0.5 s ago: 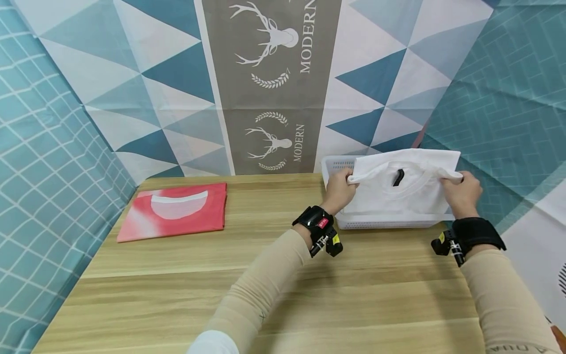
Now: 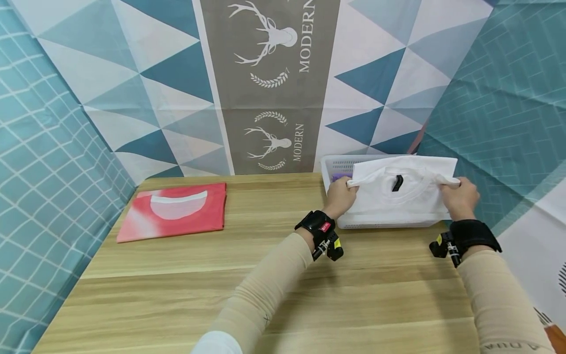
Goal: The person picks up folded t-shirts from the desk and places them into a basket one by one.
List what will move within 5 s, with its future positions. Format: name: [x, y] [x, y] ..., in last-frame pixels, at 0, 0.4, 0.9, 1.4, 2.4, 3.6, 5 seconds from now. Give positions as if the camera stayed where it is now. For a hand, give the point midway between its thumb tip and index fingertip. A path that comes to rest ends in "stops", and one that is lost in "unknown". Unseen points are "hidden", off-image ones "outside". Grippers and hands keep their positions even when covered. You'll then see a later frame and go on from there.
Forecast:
folded white t-shirt: [399, 189] [397, 191] [396, 191] [393, 192] [379, 193] stops
left hand: [354, 185] [353, 187] [354, 192] [353, 195] [351, 196] [355, 197] [335, 202]
right hand: [450, 182] [447, 185] [441, 189] [428, 193] [415, 197] [422, 194] [366, 191]

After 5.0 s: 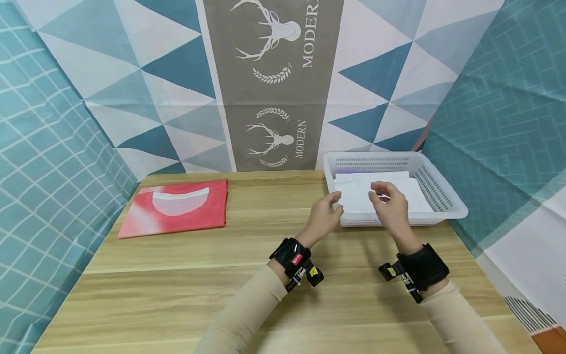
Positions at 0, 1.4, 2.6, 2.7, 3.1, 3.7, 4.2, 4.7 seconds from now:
left hand: [338, 200] [213, 236] [125, 243] [124, 241] [125, 235] [132, 227] [131, 230] [133, 235]
right hand: [369, 189] [255, 236] [223, 225] [222, 222] [218, 219] [213, 218] [212, 221] [214, 227]

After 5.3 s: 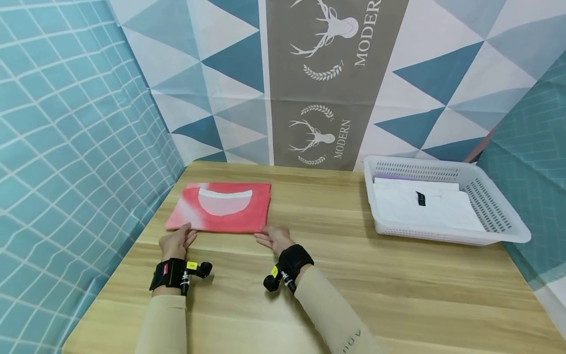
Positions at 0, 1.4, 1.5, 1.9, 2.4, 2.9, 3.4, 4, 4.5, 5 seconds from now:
folded pink-red t-shirt: [222, 207] [231, 230] [231, 230] [232, 230] [246, 241] [274, 256] [305, 273] [310, 277] stops
left hand: [181, 226] [176, 245] [174, 241] [177, 231] [191, 239] [215, 253] [246, 271] [257, 261] [261, 254] [262, 255]
right hand: [256, 229] [267, 240] [268, 237] [271, 232] [288, 244] [320, 262] [354, 283] [351, 267] [348, 261] [354, 263]

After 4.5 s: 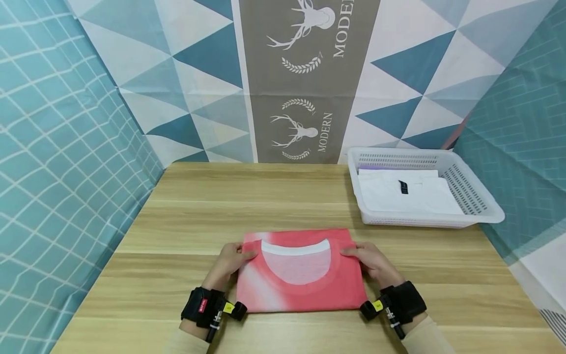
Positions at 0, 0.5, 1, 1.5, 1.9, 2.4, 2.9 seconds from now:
folded pink-red t-shirt: [300, 270] [303, 273] [305, 269] [309, 262] [321, 255] [356, 241] [391, 229]
left hand: [249, 254] [249, 256] [249, 249] [250, 246] [261, 239] [293, 218] [323, 206]
right hand: [336, 254] [343, 256] [347, 253] [358, 254] [373, 250] [412, 233] [452, 220]

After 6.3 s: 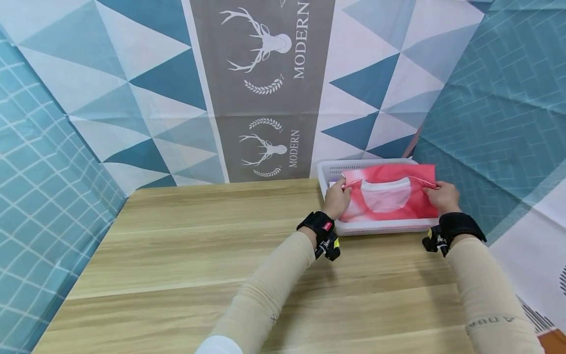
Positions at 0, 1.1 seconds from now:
folded pink-red t-shirt: [388, 194] [375, 197]
right hand: [430, 187] [396, 206]

